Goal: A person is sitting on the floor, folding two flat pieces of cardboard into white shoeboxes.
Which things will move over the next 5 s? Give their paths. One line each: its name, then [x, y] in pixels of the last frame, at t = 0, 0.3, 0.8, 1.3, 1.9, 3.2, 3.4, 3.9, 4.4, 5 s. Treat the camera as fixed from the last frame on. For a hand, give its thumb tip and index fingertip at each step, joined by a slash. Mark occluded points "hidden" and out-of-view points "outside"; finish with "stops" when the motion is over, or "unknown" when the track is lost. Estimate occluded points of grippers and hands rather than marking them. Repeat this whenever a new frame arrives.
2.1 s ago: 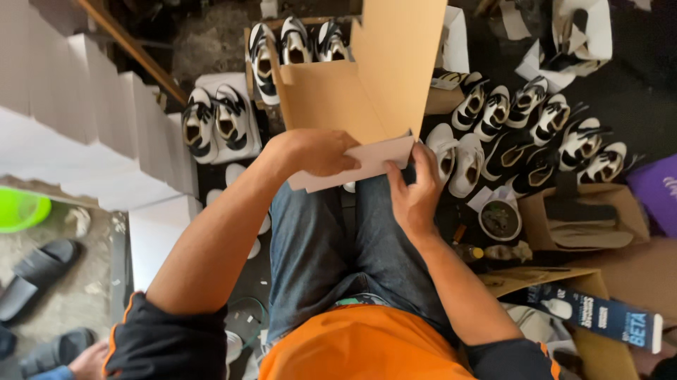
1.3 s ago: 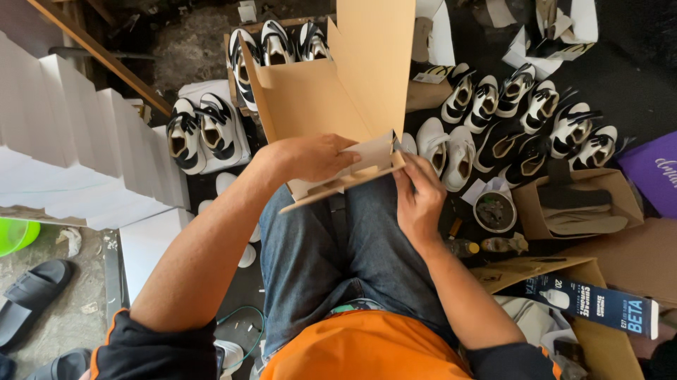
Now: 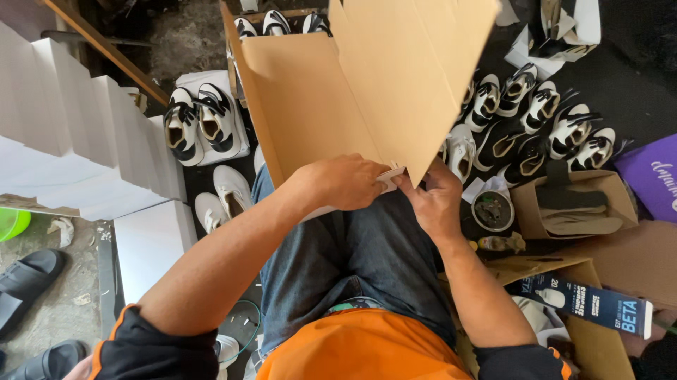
white cardboard shoebox with brown interior: [347, 106] [348, 106] [347, 102] [334, 112] [322, 110] [313, 110] [311, 112] [315, 113] [315, 106] [308, 106]
left hand: [385, 183]/[387, 180] [390, 180]/[385, 179] [349, 186]/[352, 166] [324, 207]/[343, 174] [345, 171]/[356, 151] [334, 187]/[338, 171] [337, 190]/[335, 164] [349, 192]/[332, 169] [339, 195]/[336, 175] [342, 198]/[332, 177]
right hand: [396, 173]/[409, 155] [396, 169]/[409, 156] [374, 169]/[383, 159] [343, 180]/[355, 160] [349, 193]/[365, 171] [356, 199]/[349, 193] [367, 199]/[367, 189] [366, 202]/[356, 195] [347, 195]/[340, 186] [339, 194]/[347, 155]

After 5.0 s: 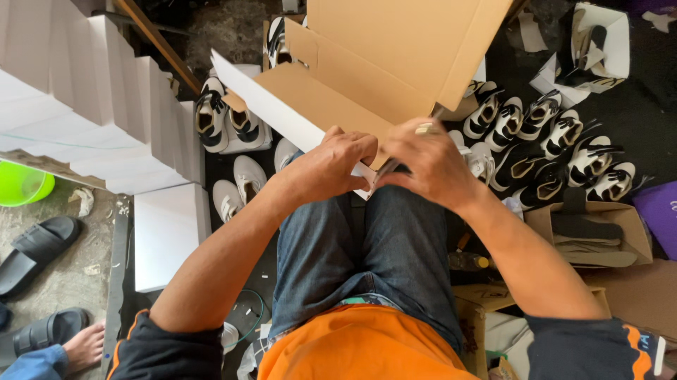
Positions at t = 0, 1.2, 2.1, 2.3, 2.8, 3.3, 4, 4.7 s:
white cardboard shoebox with brown interior: [349, 97] [387, 111] [385, 103] [380, 101] [377, 102] [377, 100] [379, 101] [383, 97]
left hand: [369, 190]/[363, 168] [423, 180]/[407, 187] [432, 153]/[415, 159] [429, 155]/[415, 161] [429, 152]/[414, 159] [429, 154]/[417, 160] [431, 153]/[417, 159] [415, 181]/[413, 179]
right hand: [369, 184]/[381, 148] [417, 183]/[450, 157] [432, 196]/[439, 175] [434, 195]/[440, 177] [448, 189]/[453, 175] [429, 197]/[439, 179] [431, 189]/[439, 178] [438, 195]/[447, 192]

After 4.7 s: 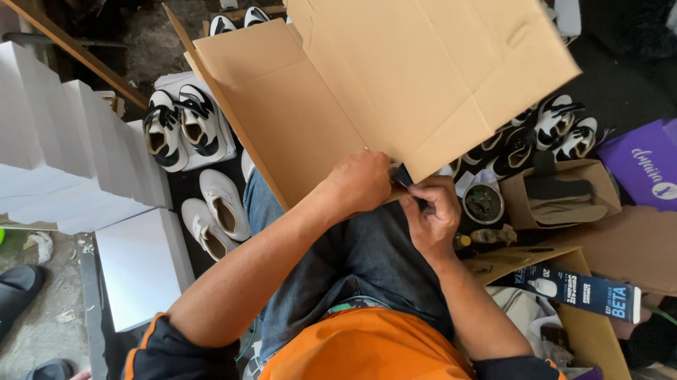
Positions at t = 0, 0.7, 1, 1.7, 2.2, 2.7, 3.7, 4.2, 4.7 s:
white cardboard shoebox with brown interior: [333, 97] [335, 98] [340, 102] [334, 105] [336, 98] [338, 100] [323, 126] [300, 131] [296, 133]
left hand: [381, 179]/[379, 176] [392, 177]/[384, 173] [397, 171]/[389, 192] [389, 174]/[383, 182] [393, 186]/[392, 174] [393, 177]/[392, 175] [416, 241]/[402, 218] [265, 233]/[266, 232] [178, 158]/[141, 134]
right hand: [404, 193]/[413, 188] [402, 187]/[421, 178] [395, 184]/[406, 176] [390, 173]/[396, 166] [401, 165]/[398, 161] [402, 175]/[404, 168] [393, 145]/[419, 105] [417, 139]/[415, 89] [328, 208]/[350, 204]

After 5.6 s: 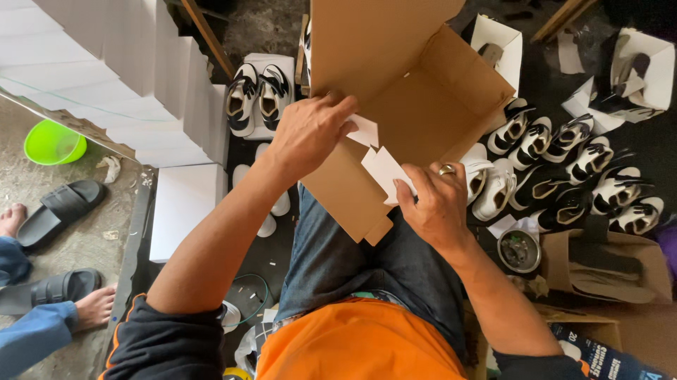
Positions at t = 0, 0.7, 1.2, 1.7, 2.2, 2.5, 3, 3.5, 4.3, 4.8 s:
white cardboard shoebox with brown interior: [397, 111] [395, 115] [400, 121] [402, 124] [397, 123] [397, 118] [413, 105] [406, 105] [406, 112] [405, 122]
left hand: [348, 123]/[349, 113] [366, 120]/[364, 125] [358, 160]/[375, 123] [373, 171]/[380, 129] [349, 173]/[315, 121] [357, 156]/[350, 135] [361, 160]/[356, 146] [361, 144]/[358, 133] [378, 206]/[360, 147] [359, 188]/[360, 170]
right hand: [399, 178]/[403, 168] [400, 174]/[402, 161] [405, 168]/[406, 161] [410, 164]/[414, 153] [421, 168]/[423, 167] [420, 160]/[416, 158] [393, 145]/[396, 118] [370, 139]/[369, 116] [367, 140]/[365, 128] [400, 130]/[404, 116]

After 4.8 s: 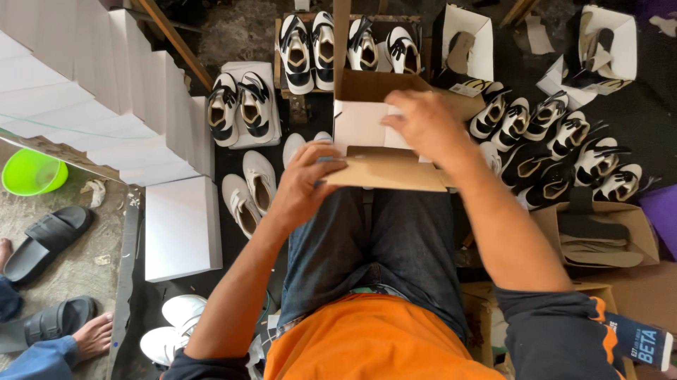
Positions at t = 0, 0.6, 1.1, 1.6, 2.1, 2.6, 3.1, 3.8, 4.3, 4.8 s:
white cardboard shoebox with brown interior: [386, 114] [376, 97] [371, 104] [375, 99] [373, 102] [367, 96] [368, 95] [366, 89] [372, 85] [405, 94]
left hand: [348, 184]/[347, 166] [378, 152]/[384, 124] [411, 194]/[409, 194] [445, 175]/[417, 186] [436, 157]/[432, 162] [433, 153]/[438, 154] [436, 146]/[436, 151] [398, 175]/[395, 173] [383, 177]/[389, 149] [383, 190]/[364, 161]
right hand: [383, 123]/[385, 109] [381, 140]/[380, 137] [426, 181]/[428, 181] [434, 179]/[446, 160] [435, 191]/[446, 174] [439, 182]/[447, 171] [436, 166]/[442, 162] [410, 171]/[419, 161] [397, 162]/[413, 163] [390, 174]/[406, 172]

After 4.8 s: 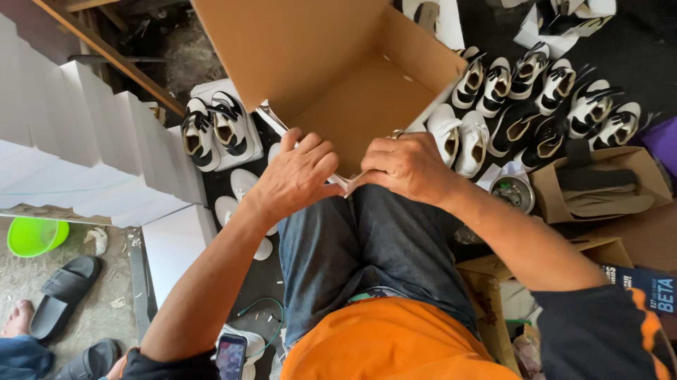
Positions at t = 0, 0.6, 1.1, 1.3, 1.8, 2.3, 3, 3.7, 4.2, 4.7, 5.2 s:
white cardboard shoebox with brown interior: [349, 95] [339, 104] [323, 104] [325, 122] [342, 64] [358, 61] [354, 69] [353, 59] [354, 59] [364, 54] [362, 68]
left hand: [348, 196]/[326, 169] [352, 203]/[324, 167] [356, 199]/[329, 168] [301, 193]/[272, 187] [366, 182]/[347, 131] [403, 186]/[410, 155] [394, 177]/[383, 141] [394, 176]/[378, 135] [355, 187]/[341, 136] [259, 77]/[231, 77] [245, 93]/[221, 95]
right hand: [352, 178]/[368, 173] [343, 200]/[357, 181] [341, 193]/[358, 180] [384, 149]/[386, 146] [399, 134]/[403, 115] [402, 156]/[427, 122] [387, 147]/[417, 151] [400, 145]/[420, 152] [405, 138]/[421, 133] [426, 125]/[431, 136] [411, 176]/[405, 157]

